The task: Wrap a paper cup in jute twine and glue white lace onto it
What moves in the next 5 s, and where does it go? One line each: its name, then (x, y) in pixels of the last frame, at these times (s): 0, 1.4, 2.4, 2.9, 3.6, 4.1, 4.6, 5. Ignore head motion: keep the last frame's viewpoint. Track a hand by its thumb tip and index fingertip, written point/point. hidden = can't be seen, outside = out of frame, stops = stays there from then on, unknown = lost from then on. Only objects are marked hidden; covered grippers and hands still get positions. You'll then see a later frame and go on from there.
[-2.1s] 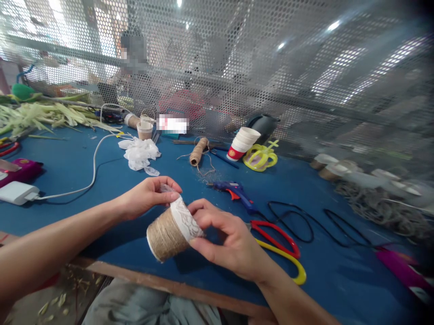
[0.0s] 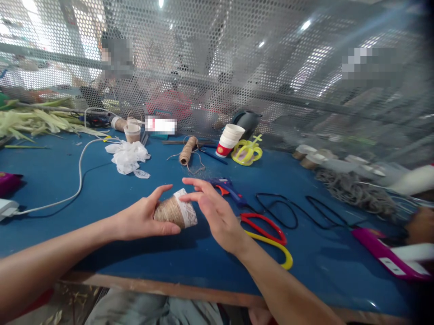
twine-wrapped paper cup: (175, 211) (168, 209) (171, 211) (165, 200) (164, 203) (165, 198) (167, 196) (165, 189)
white lace strip: (187, 208) (178, 202) (179, 211) (175, 215) (179, 206) (180, 201) (183, 210) (181, 199)
left hand: (179, 227)/(172, 187) (177, 211)/(174, 189) (175, 227)/(177, 187) (173, 210)/(169, 182) (171, 202)/(174, 192) (169, 194)/(171, 187) (174, 208)/(170, 182) (171, 200)/(166, 179)
right hand: (202, 195)/(180, 200) (175, 222)/(176, 214) (182, 208)/(178, 198) (182, 223)/(179, 228) (185, 219)/(182, 223) (186, 219)/(187, 223) (181, 204)/(181, 196) (185, 203)/(189, 192)

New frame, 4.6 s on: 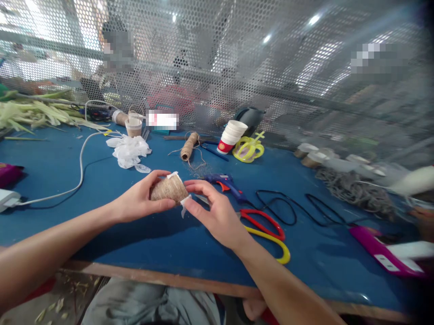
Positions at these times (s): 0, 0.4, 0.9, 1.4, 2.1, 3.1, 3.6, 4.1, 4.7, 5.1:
twine-wrapped paper cup: (169, 190) (167, 183) (168, 184) (166, 182) (169, 191) (169, 190) (167, 186) stops
white lace strip: (184, 204) (184, 193) (181, 190) (180, 192) (183, 199) (180, 208) (176, 202) stops
blue hot glue gun: (227, 183) (227, 183) (227, 183) (227, 183) (227, 183) (224, 182) (233, 173) (225, 189) stops
left hand: (176, 202)/(172, 177) (174, 194)/(168, 173) (173, 187)/(170, 175) (168, 180)/(170, 174) (173, 190)/(173, 180) (177, 206)/(172, 178) (174, 200)/(169, 176) stops
right hand: (184, 198)/(184, 190) (187, 197)/(191, 187) (181, 199)/(184, 203) (182, 201)/(188, 206) (185, 198)/(185, 187) (229, 192)/(231, 189) (222, 191)/(220, 191) (216, 200)/(230, 218) (218, 199)/(215, 205) (217, 200)/(223, 211)

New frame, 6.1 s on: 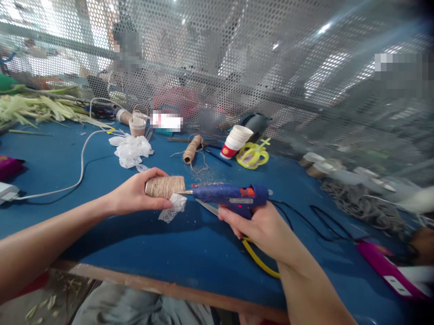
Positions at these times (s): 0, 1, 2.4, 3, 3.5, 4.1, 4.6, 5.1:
twine-wrapped paper cup: (165, 188) (167, 193) (168, 198) (168, 196) (168, 195) (168, 196) (168, 195) (169, 200)
white lace strip: (174, 207) (175, 212) (178, 216) (179, 214) (179, 213) (180, 214) (178, 213) (180, 219)
blue hot glue gun: (231, 196) (236, 194) (236, 190) (238, 191) (237, 194) (237, 194) (236, 198) (238, 192)
left hand: (173, 204)/(168, 183) (172, 210)/(170, 182) (172, 213)/(173, 183) (169, 211)/(171, 182) (169, 209)/(173, 181) (170, 209)/(173, 181) (172, 210)/(170, 182) (170, 214)/(174, 185)
right hand: (219, 207)/(222, 217) (222, 206)/(231, 222) (222, 202)/(231, 219) (224, 202)/(241, 226) (223, 206)/(244, 234) (222, 207)/(235, 226) (223, 210)/(230, 222) (223, 203)/(232, 220)

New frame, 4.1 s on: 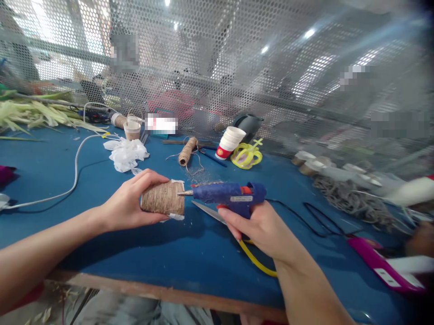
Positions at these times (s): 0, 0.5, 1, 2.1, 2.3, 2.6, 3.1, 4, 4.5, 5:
right hand: (216, 208)/(229, 226) (217, 211)/(224, 223) (217, 204)/(226, 220) (219, 202)/(227, 220) (217, 205)/(226, 222) (219, 202)/(236, 230) (222, 202)/(238, 229) (216, 208)/(222, 220) (215, 212)/(222, 223) (217, 205)/(226, 220)

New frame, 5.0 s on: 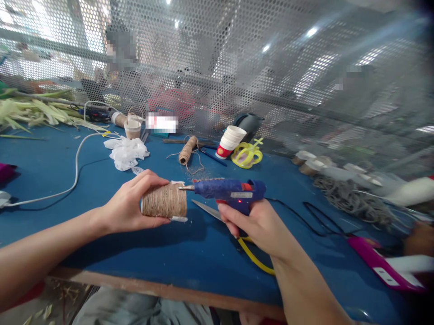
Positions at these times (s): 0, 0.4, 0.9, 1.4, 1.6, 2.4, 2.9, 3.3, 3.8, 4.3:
twine-wrapped paper cup: (165, 201) (165, 203) (161, 190) (160, 190) (162, 194) (156, 181) (159, 187) (162, 194) (169, 200) (167, 207)
white lace strip: (178, 219) (179, 220) (172, 208) (173, 208) (174, 213) (170, 197) (170, 190) (173, 196) (177, 195) (175, 200)
blue hot glue gun: (231, 190) (230, 191) (227, 196) (228, 195) (230, 193) (235, 170) (220, 182) (222, 186) stops
left hand: (167, 216)/(168, 186) (166, 216)/(170, 186) (167, 206)/(161, 182) (168, 208)/(162, 182) (168, 210)/(163, 183) (165, 196)/(156, 172) (167, 187)/(162, 179) (170, 192)/(165, 185) (169, 210)/(173, 191) (171, 232)/(174, 207)
right hand: (217, 203)/(226, 219) (216, 202)/(225, 219) (215, 209)/(223, 221) (215, 209)/(220, 217) (216, 207)/(220, 220) (226, 176)/(232, 185) (216, 185)/(214, 180) (180, 200)/(174, 197) (178, 194)/(178, 199) (177, 198)/(175, 202)

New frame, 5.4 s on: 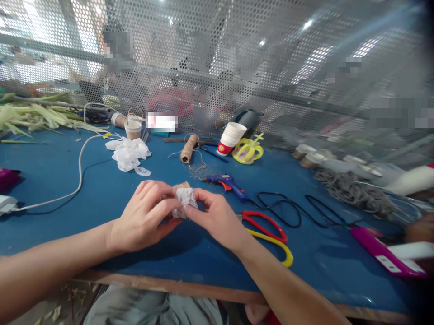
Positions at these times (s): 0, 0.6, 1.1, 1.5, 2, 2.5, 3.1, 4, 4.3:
twine-wrapped paper cup: (176, 204) (173, 214) (177, 219) (179, 220) (179, 221) (180, 227) (178, 231) (178, 235) (177, 235)
white lace strip: (184, 200) (179, 199) (177, 200) (178, 206) (180, 208) (180, 208) (183, 215) (184, 226) (183, 225)
left hand: (176, 212)/(180, 205) (170, 183)/(165, 190) (177, 196)/(170, 193) (179, 207)/(171, 207) (179, 209)/(172, 211) (180, 210)/(171, 212) (178, 206)/(168, 205) stops
right hand: (182, 207)/(181, 206) (180, 213)/(182, 215) (180, 208)/(183, 217) (182, 210)/(192, 220) (182, 215)/(193, 223) (184, 213)/(188, 221) (188, 226)/(194, 230) (190, 243)/(202, 247) (190, 242)/(200, 249)

